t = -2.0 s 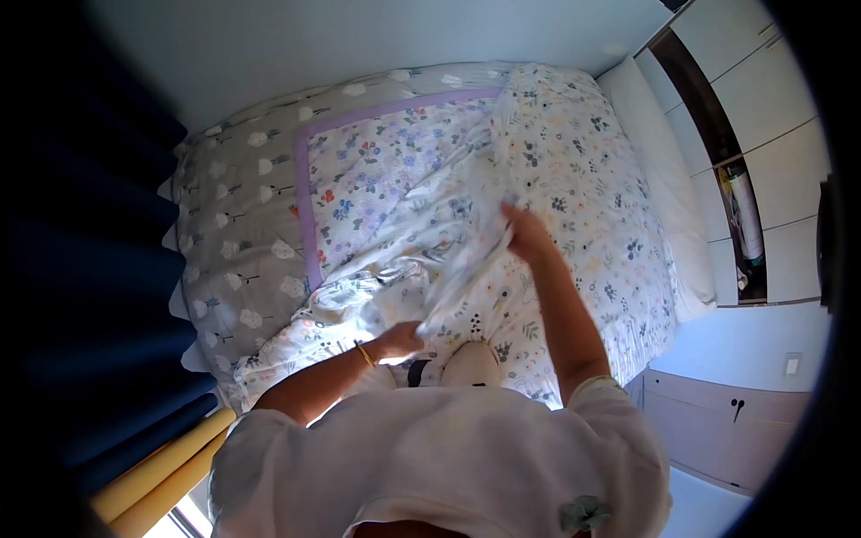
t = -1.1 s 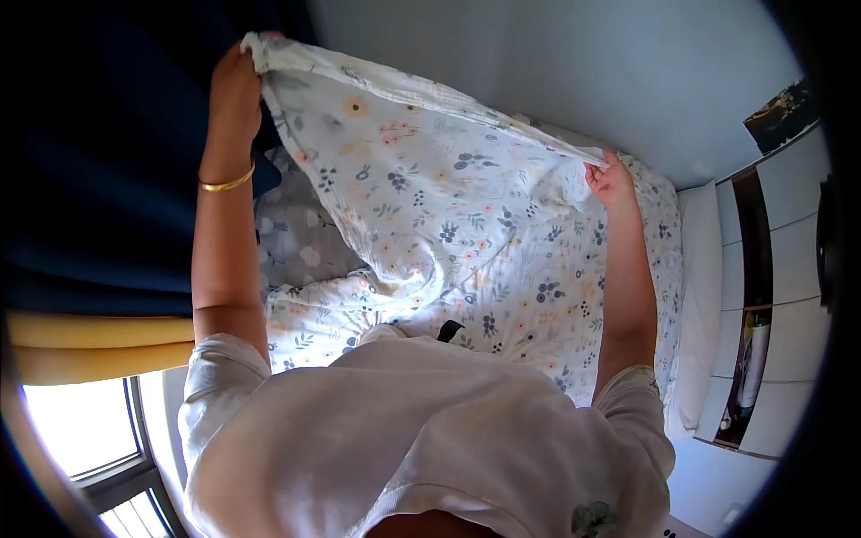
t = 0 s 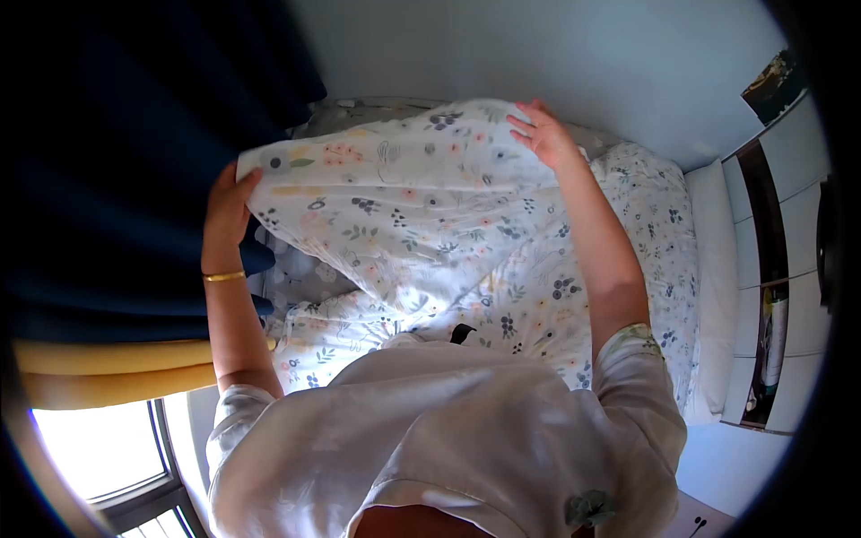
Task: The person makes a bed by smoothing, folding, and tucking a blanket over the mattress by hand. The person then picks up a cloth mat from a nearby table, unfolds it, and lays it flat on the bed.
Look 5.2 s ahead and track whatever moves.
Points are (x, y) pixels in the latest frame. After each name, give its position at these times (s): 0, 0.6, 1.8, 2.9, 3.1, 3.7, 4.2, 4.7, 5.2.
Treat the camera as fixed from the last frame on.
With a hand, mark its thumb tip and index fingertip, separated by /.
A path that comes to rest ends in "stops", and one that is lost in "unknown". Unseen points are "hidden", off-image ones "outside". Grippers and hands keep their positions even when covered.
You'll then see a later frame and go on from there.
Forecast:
white floral bunny-print blanket: (484, 242) (485, 266) (432, 264) (354, 274) (345, 253) (338, 230) (339, 222) (338, 187) (348, 178)
left hand: (261, 169)/(257, 156) (267, 141)/(280, 124) (324, 198)/(320, 171) (278, 167)/(274, 145) (324, 249)/(317, 223) (292, 208)/(294, 213) (265, 219)/(274, 216) (299, 197)/(288, 195) (298, 187)/(292, 181)
right hand: (529, 103)/(524, 100) (413, 167)/(417, 132) (353, 131)/(355, 133) (277, 45)/(286, 51) outside outside (277, 8)/outside (273, 27)/(278, 20) (302, 35)/(307, 31)

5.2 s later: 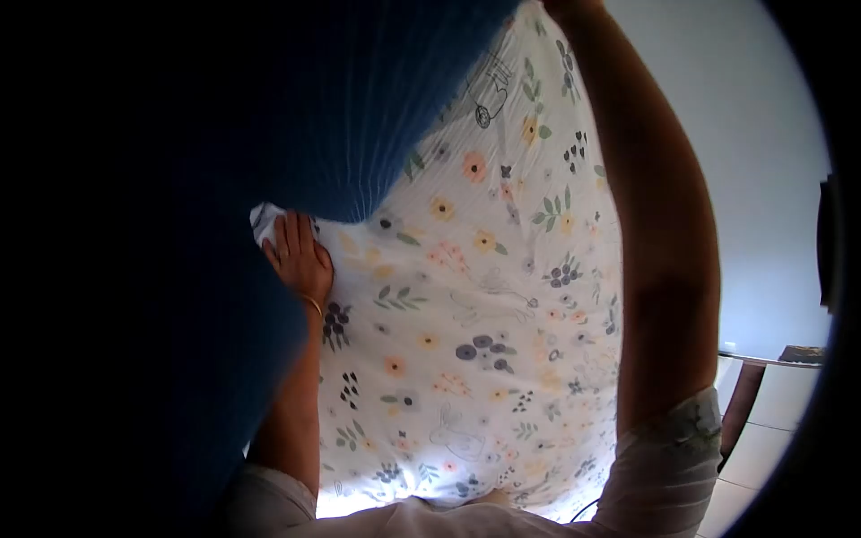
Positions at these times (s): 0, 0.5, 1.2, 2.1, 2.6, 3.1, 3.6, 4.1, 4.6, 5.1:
white floral bunny-print blanket: (471, 323) (445, 282) (533, 310) (526, 322) (524, 287) (527, 259) (554, 333) (558, 304) (531, 236) (522, 234)
left hand: (313, 242)/(303, 220) (314, 245)/(301, 219) (303, 240)/(292, 218) (409, 173)/(397, 173) (436, 143)/(417, 133) (437, 147)/(433, 137) (398, 152)/(396, 131) (378, 151)/(374, 133) (377, 137)/(377, 122) (393, 149)/(387, 136)
right hand: outside (437, 15)/(431, 16) (565, 305)/(583, 292) (557, 298)/(574, 282) (555, 296)/(571, 282) (557, 304)/(571, 287) (424, 223)/(441, 187) (536, 220)/(540, 218) (573, 199)/(577, 191) (550, 194)/(556, 196)

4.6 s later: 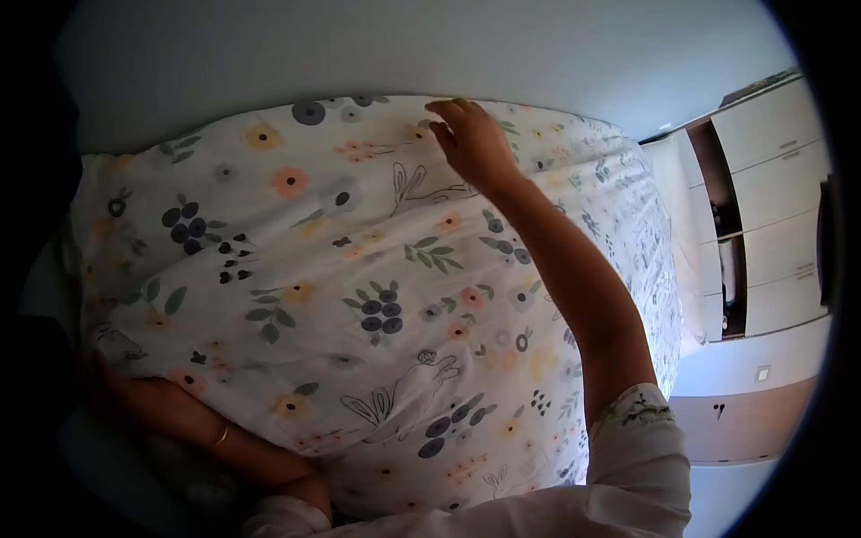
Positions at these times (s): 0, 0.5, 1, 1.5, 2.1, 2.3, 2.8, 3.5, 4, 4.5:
white floral bunny-print blanket: (417, 289) (395, 273) (297, 281) (213, 293) (345, 227) (417, 245) (446, 260) (450, 253) (447, 246) (419, 249)
left hand: (104, 368)/(85, 345) (129, 361)/(108, 349) (115, 346)/(95, 328) (115, 329)/(101, 322) (124, 311)/(114, 293) (132, 306)/(122, 293) (135, 302)/(130, 293) (145, 308)/(133, 282) (148, 300)/(136, 278) (152, 299)/(140, 279)
right hand: (433, 128)/(432, 108) (388, 131)/(398, 124) (247, 162)/(272, 142) (116, 217)/(129, 191) (87, 244)/(86, 190) (97, 251)/(93, 201) (484, 136)/(486, 126) (455, 119)/(459, 107) (488, 119)/(495, 122) (422, 122)/(435, 117)

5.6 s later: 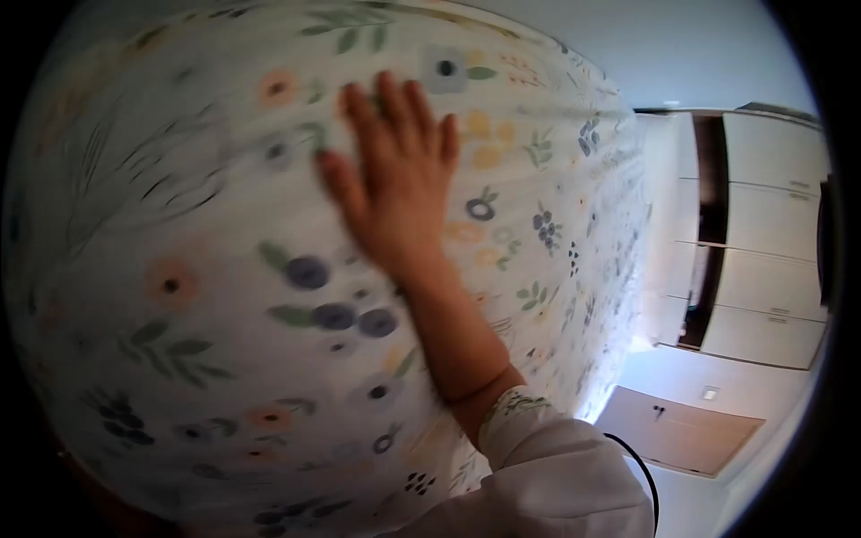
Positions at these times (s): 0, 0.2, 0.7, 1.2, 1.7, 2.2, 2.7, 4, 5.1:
white floral bunny-print blanket: (377, 282) (451, 245) (565, 238) (554, 219) (574, 197) (511, 208) (549, 191) (395, 327) (390, 443)
right hand: (331, 153)/(360, 90) (371, 158)/(385, 102) (581, 115)/(587, 101) (543, 67)/(536, 73) (591, 81)/(583, 82) (604, 95)/(612, 93) (591, 84)/(591, 85) (278, 57)/(280, 18) (513, 321)/(520, 287)

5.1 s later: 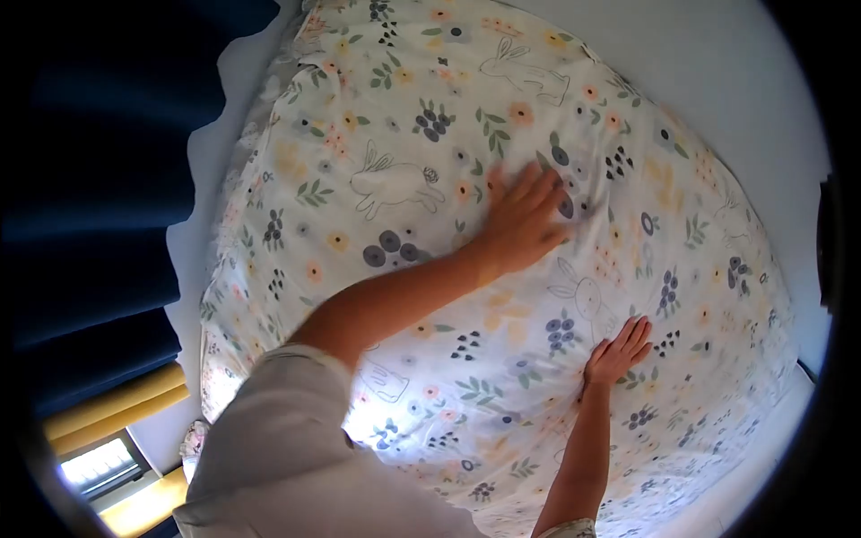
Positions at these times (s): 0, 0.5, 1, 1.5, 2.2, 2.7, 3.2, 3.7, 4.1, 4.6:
white floral bunny-print blanket: (484, 296) (420, 346) (390, 360) (361, 392) (346, 389) (337, 388) (265, 350) (264, 327) (244, 309) (237, 301)
left hand: (560, 232)/(558, 189) (353, 362)/(342, 331) (355, 359)/(343, 330) (350, 364)/(338, 335) (226, 276)/(215, 266) (210, 288)/(204, 282) (217, 280)/(202, 267) (209, 285)/(201, 272) (191, 299)/(191, 294) (191, 311)/(190, 288)
right hand: (611, 339)/(635, 317) (606, 338)/(632, 319) (619, 327)/(642, 312) (357, 423)/(364, 408) (373, 411)/(376, 397) (368, 413)/(372, 401) (339, 387)/(342, 374) (260, 163)/(280, 149) (262, 168)/(277, 151) (247, 174)/(257, 155)

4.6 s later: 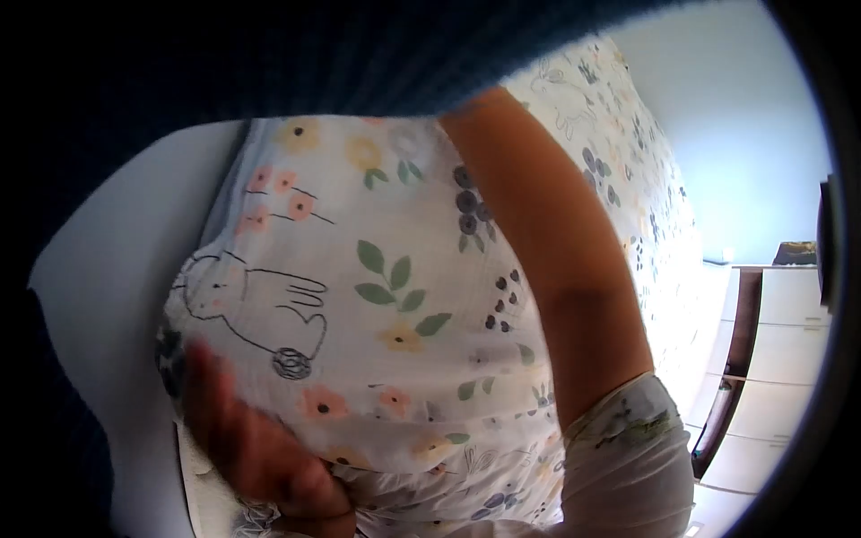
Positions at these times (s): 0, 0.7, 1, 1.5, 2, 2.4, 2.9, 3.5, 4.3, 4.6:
white floral bunny-print blanket: (457, 316) (561, 383) (549, 426) (547, 447) (504, 503) outside outside outside outside outside
left hand: (286, 464)/(207, 362) (259, 257)/(203, 222) (272, 257)/(212, 253) (256, 479)/(222, 465) (249, 537)/(225, 526) outside unknown
right hand: (347, 41)/(368, 21) (550, 429)/(570, 402) (539, 435)/(556, 411) (549, 436)/(569, 410) (552, 439)/(570, 414) (551, 434)/(572, 417) outside outside outside outside

